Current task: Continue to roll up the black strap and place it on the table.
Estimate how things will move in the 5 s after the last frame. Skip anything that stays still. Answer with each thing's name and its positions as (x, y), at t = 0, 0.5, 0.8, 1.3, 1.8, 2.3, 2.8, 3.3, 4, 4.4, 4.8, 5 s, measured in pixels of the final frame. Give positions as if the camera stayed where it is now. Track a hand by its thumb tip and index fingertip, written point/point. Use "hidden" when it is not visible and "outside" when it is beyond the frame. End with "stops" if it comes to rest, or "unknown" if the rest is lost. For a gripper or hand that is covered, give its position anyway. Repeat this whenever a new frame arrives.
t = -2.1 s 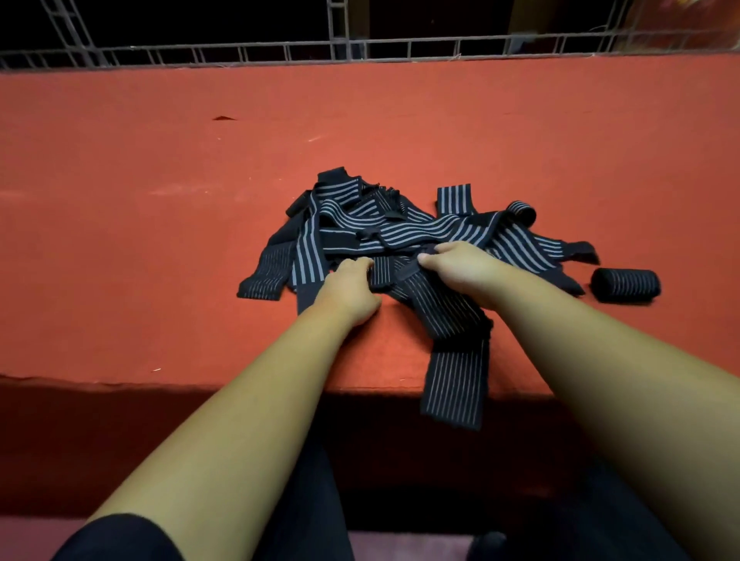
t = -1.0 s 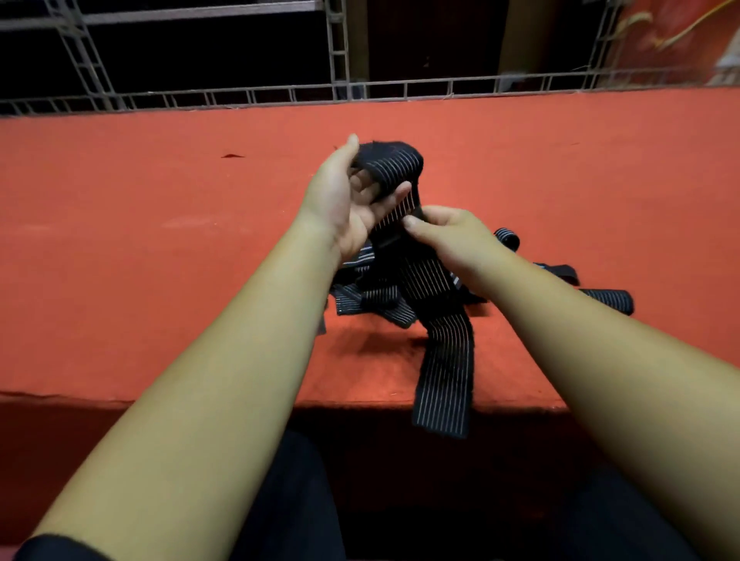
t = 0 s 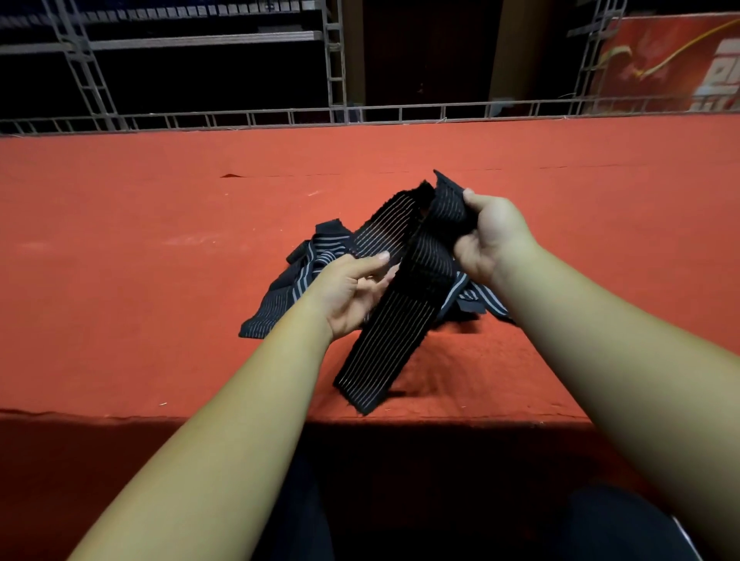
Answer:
black strap with thin white stripes: (410, 278) (434, 313) (417, 306) (427, 295) (431, 286) (433, 287) (434, 287) (436, 210) (442, 210) (425, 252) (399, 288) (391, 311)
left hand: (387, 261)/(388, 259) (362, 230)/(373, 191) (384, 221)/(396, 207) (381, 182)/(376, 183) (395, 174)/(416, 162) (400, 175)/(422, 163) (407, 160)/(418, 161) (412, 73)/(419, 80) (416, 56)/(427, 51) (386, 144)/(403, 128) (370, 179)/(384, 170) (373, 217)/(379, 219)
right hand: (457, 202)/(441, 199) (436, 227)/(428, 237) (418, 218)/(406, 225) (422, 190)/(412, 196) (436, 165)/(424, 170) (444, 166)/(434, 181) (443, 161)/(443, 175) (455, 66)/(457, 99) (460, 98)/(444, 109) (430, 128)/(420, 138) (406, 167)/(401, 180) (403, 220)/(398, 230)

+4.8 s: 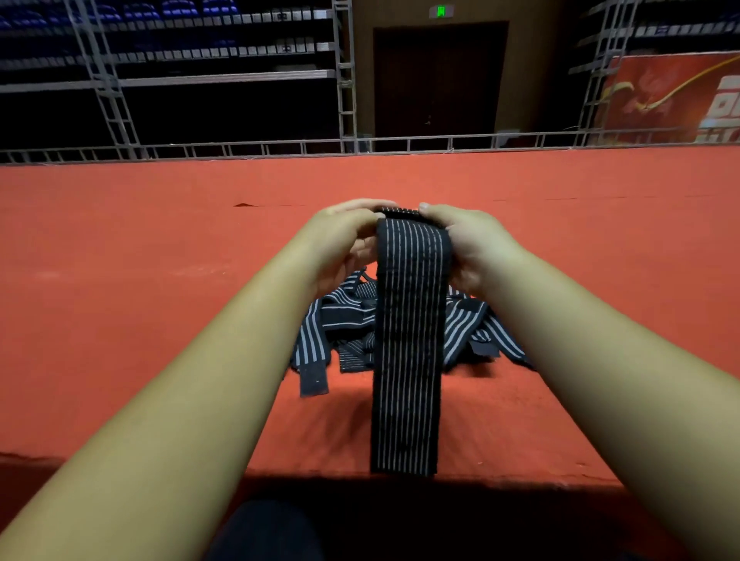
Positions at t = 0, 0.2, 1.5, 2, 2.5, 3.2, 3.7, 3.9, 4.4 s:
black strap with thin white stripes: (409, 335) (400, 356) (399, 390) (396, 387) (399, 385) (397, 383) (402, 380) (402, 380) (406, 372)
left hand: (381, 225)/(395, 216) (383, 259)/(388, 262) (389, 326)/(390, 314) (385, 313)/(390, 306) (392, 318)/(388, 309) (388, 312)/(383, 304) (394, 311)/(392, 304) (393, 314)/(390, 305) (406, 319)/(403, 312)
right hand: (417, 213)/(411, 226) (413, 263)/(408, 272) (413, 321)/(412, 312) (408, 317)/(408, 304) (416, 313)/(404, 316) (411, 307)/(417, 296) (425, 310)/(431, 298) (420, 312)/(424, 297) (426, 306)/(414, 318)

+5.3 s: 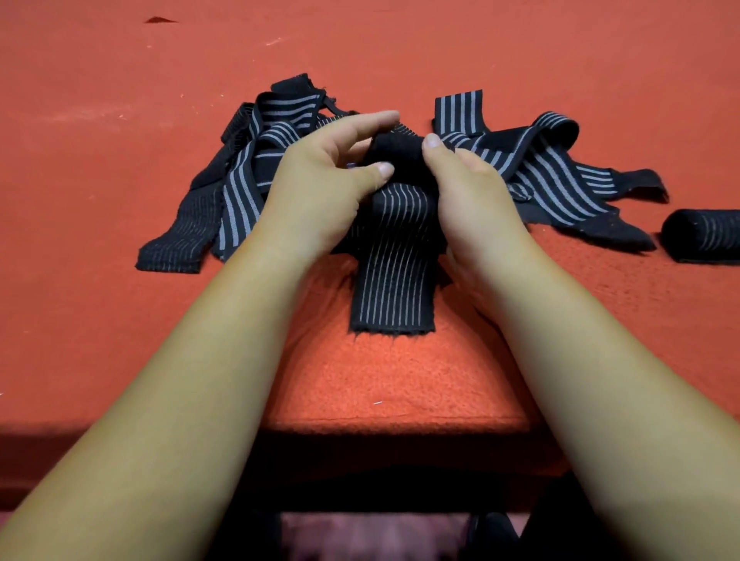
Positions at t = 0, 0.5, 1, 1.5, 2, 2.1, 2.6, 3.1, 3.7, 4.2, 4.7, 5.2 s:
black strap with thin white stripes: (399, 231) (401, 217) (414, 196) (413, 197) (426, 183) (432, 171) (512, 172) (667, 231) (730, 261) (721, 266) stops
black strap with thin white stripes: hidden hidden hidden hidden hidden hidden (328, 221) (328, 221) (328, 221) (328, 221) (328, 221) (357, 221)
left hand: (382, 179)/(394, 129) (394, 162)/(397, 138) (393, 154)/(408, 162) (394, 179)/(399, 147) (407, 168)/(420, 165) (410, 179)/(415, 153) (495, 164)/(496, 176) (723, 253)/(652, 217) outside (705, 275)/(673, 234) (543, 235)/(556, 219) (331, 241)/(328, 191)
right hand: (425, 138)/(406, 164) (432, 131)/(414, 128) (442, 137)/(428, 141) (444, 116)/(417, 143) (449, 147)/(452, 110) (451, 143)/(450, 119) (538, 154)/(519, 129) (729, 209)/(700, 235) outside outside (620, 179)/(599, 165) (390, 223)/(377, 205)

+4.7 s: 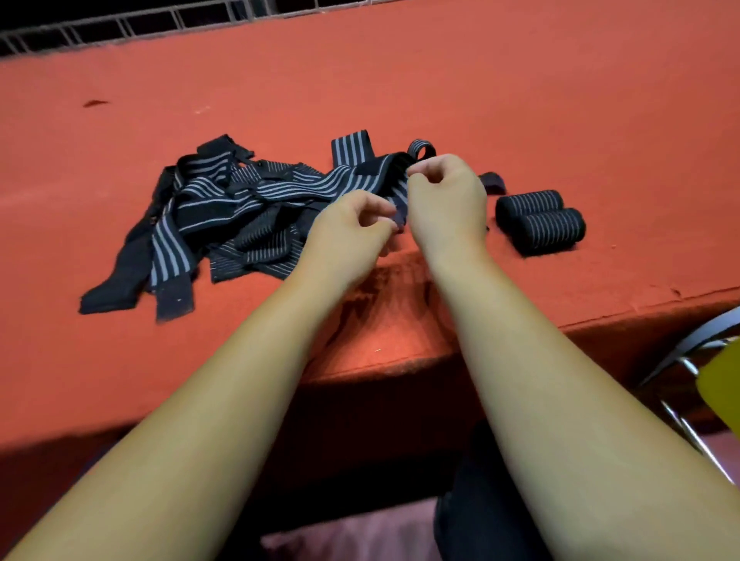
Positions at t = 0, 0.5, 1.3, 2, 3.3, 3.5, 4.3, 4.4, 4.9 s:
black strap with thin white stripes: (257, 249) (277, 247) (278, 232) (285, 252) (317, 278) (312, 279) (332, 274) (338, 273) (323, 273)
left hand: (385, 229)/(392, 216) (241, 263)/(236, 224) (239, 237)/(237, 220) (258, 258)/(262, 252) (244, 223)/(249, 204) (240, 216)/(246, 197) (236, 247)/(226, 225) (237, 251)/(232, 229) (247, 225)/(240, 196)
right hand: (419, 182)/(405, 175) (284, 241)/(276, 229) (280, 230)/(268, 248) (238, 186)/(264, 235) (277, 254)/(292, 269) (264, 216)/(259, 239) (288, 195)/(292, 202) (299, 186)/(297, 207) (283, 226)/(282, 214)

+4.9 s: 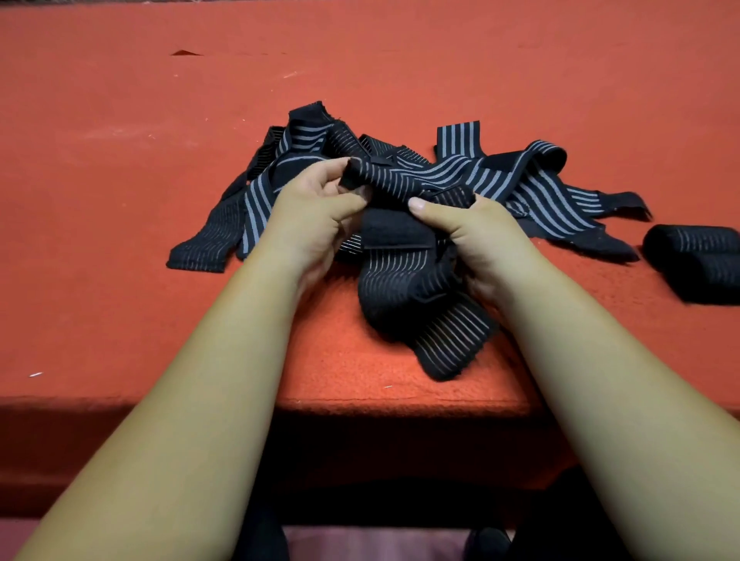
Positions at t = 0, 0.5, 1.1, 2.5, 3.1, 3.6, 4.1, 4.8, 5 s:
black strap with thin white stripes: (414, 272) (424, 262) (405, 278) outside (423, 49) (440, 47) (460, 102) outside outside
left hand: (365, 207)/(364, 172) (318, 190)/(328, 164) (361, 176)/(365, 182) outside unknown
right hand: (409, 215)/(406, 201) (429, 190)/(425, 201) (446, 186)/(444, 180) unknown

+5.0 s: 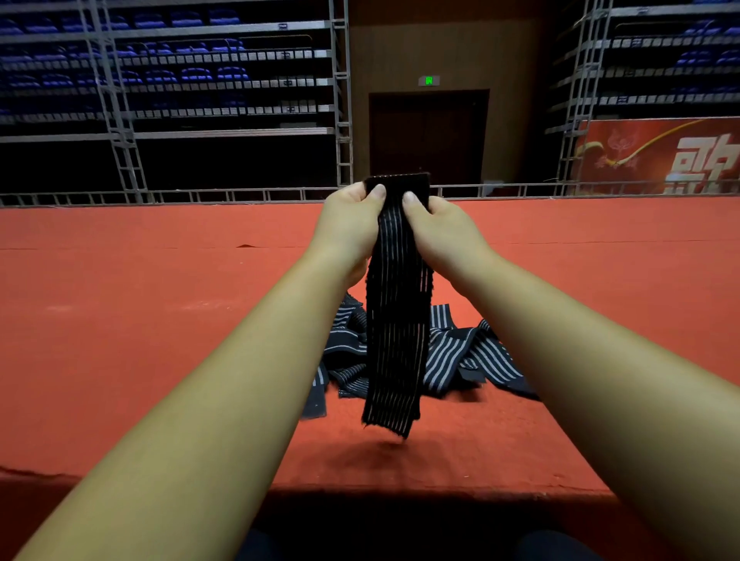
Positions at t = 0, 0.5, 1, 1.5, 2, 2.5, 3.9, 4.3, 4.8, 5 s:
black strap with thin white stripes: (397, 303) (395, 315) (407, 303) (414, 303) (426, 305) (439, 343) (417, 423) stops
left hand: (380, 195)/(399, 198) (391, 195)/(396, 205) (404, 190)/(395, 206) (417, 318)/(415, 321) (416, 377)/(419, 366) (443, 404)/(435, 417) (409, 339)/(416, 333) (412, 340)/(415, 332) (413, 344)/(418, 332) (415, 336)/(416, 334)
right hand: (407, 189)/(400, 212) (410, 197)/(397, 210) (421, 201)/(406, 216) (457, 208)/(435, 214) (465, 212)/(444, 222) (466, 237)/(451, 257) (430, 326)/(422, 338) (432, 332)/(428, 330) (434, 332)/(427, 332) (433, 335)/(437, 325)

